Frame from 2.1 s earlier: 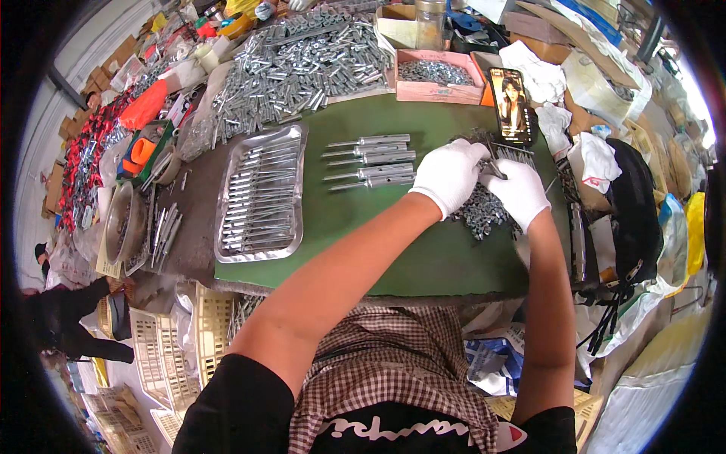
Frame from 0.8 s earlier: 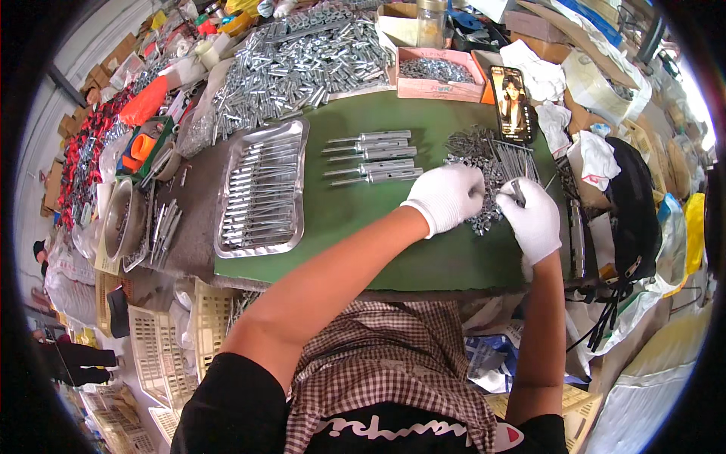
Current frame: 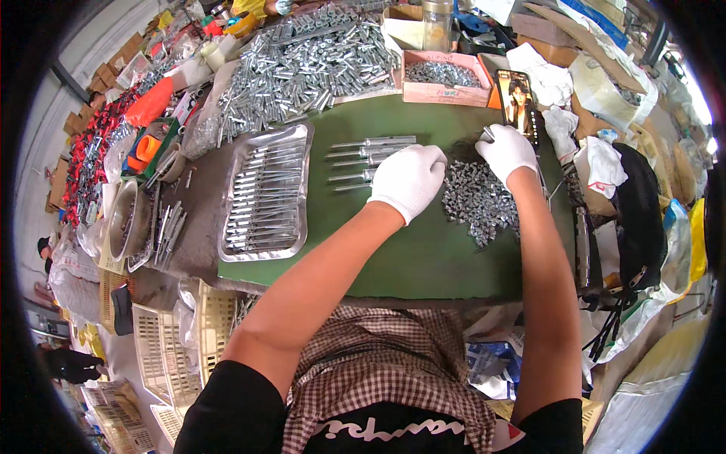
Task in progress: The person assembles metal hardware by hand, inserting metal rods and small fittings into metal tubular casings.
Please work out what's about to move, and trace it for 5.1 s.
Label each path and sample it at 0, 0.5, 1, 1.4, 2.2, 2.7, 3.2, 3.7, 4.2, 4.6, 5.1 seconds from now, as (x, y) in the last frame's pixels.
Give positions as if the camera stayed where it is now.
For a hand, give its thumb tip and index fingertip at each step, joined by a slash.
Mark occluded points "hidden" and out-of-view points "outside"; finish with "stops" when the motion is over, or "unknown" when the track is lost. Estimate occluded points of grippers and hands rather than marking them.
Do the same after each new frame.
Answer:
metal tube with rod: (365, 186) (365, 186) (365, 186) (365, 186) (381, 185) (370, 247) (383, 282) (390, 285) stops
small metal hand tool: (489, 134) (504, 159) (512, 167) (510, 194) (521, 247) (480, 271) (484, 278) (507, 260) (471, 279) (500, 254) (497, 250)
left hand: (439, 165)/(438, 167) (476, 175)/(472, 165) (476, 179)/(475, 171) (474, 191)/(474, 181) (401, 191)/(395, 178) (405, 250)/(410, 238) (423, 288)/(439, 275) (426, 280)/(436, 276) stops
right hand: (483, 140)/(490, 141) (487, 169)/(486, 174) (495, 176)/(496, 175) (496, 202)/(498, 199) (507, 247)/(497, 229) (469, 273)/(460, 255) (465, 278)/(460, 282) (494, 257)/(496, 252) (457, 282)/(465, 274) (489, 252)/(493, 244) (487, 252)/(492, 243)

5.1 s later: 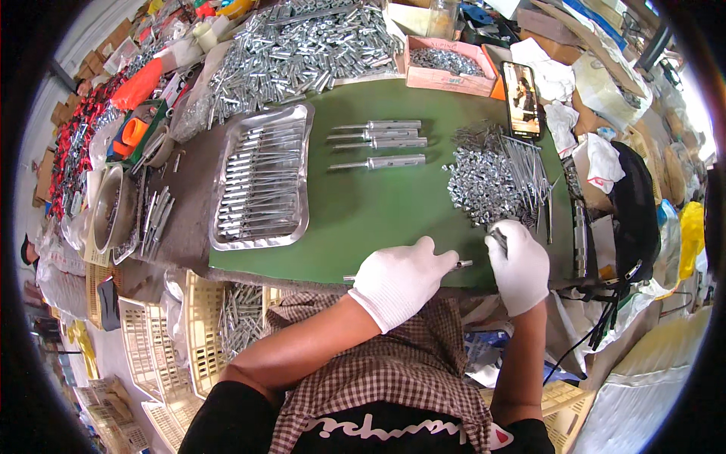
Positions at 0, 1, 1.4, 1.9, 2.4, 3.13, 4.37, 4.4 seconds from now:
metal tube with rod: (379, 163) (379, 163) (379, 163) (379, 163) (379, 163) (391, 222) (403, 263) (403, 263)
small metal hand tool: (500, 239) (477, 266) (518, 241) (510, 260) (489, 235) (487, 249) (484, 260) (484, 260)
left hand: (435, 269)/(442, 262) (434, 274)/(448, 261) (435, 273)/(452, 256) (443, 270)/(440, 267) (256, 325)/(248, 307) (416, 233)/(420, 214) (439, 278)/(439, 260) (440, 279)/(440, 260)
right hand: (490, 241)/(495, 232) (464, 270)/(475, 264) (537, 228)/(506, 244) (509, 241)/(493, 268) (485, 231)/(467, 228) (478, 243)/(462, 236) (473, 258)/(462, 267) (473, 258)/(462, 268)

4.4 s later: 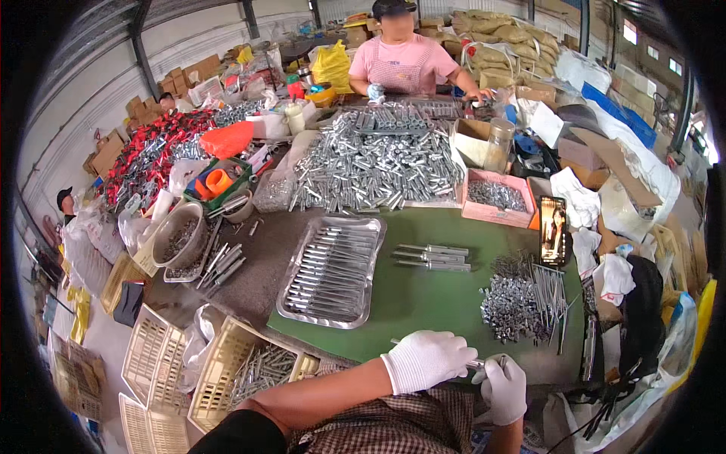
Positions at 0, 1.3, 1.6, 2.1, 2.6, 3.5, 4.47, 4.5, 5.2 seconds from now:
small metal hand tool: (501, 362) (531, 329) (524, 318) (492, 363) (529, 344) (526, 337) (499, 374) (499, 374) (501, 367)
left hand: (462, 373)/(464, 358) (456, 361)/(465, 357) (457, 363)/(468, 359) (459, 363)/(470, 355) (462, 366)/(469, 361) (460, 366)/(469, 359) (465, 370)/(471, 364) (465, 370)/(471, 364) (462, 370)/(480, 358)
right hand: (492, 359)/(481, 367) (523, 328)/(526, 323) (520, 321)/(527, 317) (481, 364)/(485, 360) (520, 344)/(525, 342) (518, 339)/(526, 334) (488, 371)/(492, 365) stops

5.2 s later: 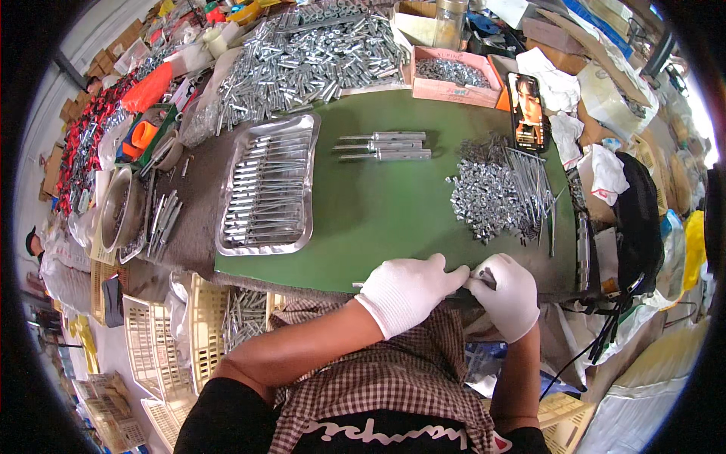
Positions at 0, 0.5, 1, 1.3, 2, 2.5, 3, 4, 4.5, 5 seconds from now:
metal tube with rod: (414, 281) (414, 282) (428, 280) (250, 319) hidden hidden hidden hidden hidden hidden
metal tube with rod: (387, 155) (387, 155) (387, 155) (387, 155) (390, 160) (390, 167) (410, 266) (411, 275) stops
small metal hand tool: (487, 278) (523, 256) (520, 272) (520, 260) (506, 252) (492, 276) (491, 268) (530, 249) (508, 212) (485, 256)
left hand: (442, 286)/(460, 269) (443, 290)/(458, 271) (452, 279)/(451, 271) (275, 324)/(267, 307) (412, 165)/(406, 153) (411, 174)/(405, 163) (435, 279)/(435, 264) (438, 277)/(451, 270) (437, 276)/(446, 271) (441, 278)/(458, 269)
right hand: (471, 283)/(483, 280) (540, 239)/(514, 269) (522, 256)/(505, 283) (518, 254)/(503, 256) (492, 249)/(475, 240) (502, 250)/(484, 236) (477, 270)/(464, 264) (517, 250)/(511, 247) (504, 215)/(511, 209) (473, 263)/(474, 247)

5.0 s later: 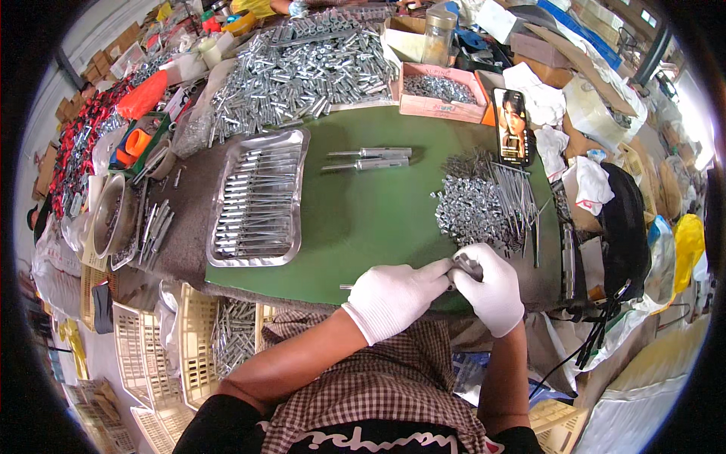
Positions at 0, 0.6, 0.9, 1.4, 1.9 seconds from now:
small metal hand tool: (470, 268) (477, 268) (506, 226) (472, 275) (463, 289)
right hand: (458, 274)/(459, 259) (470, 270)/(470, 261) (496, 226)/(502, 223) (457, 277)/(460, 272) (454, 289)/(457, 283)

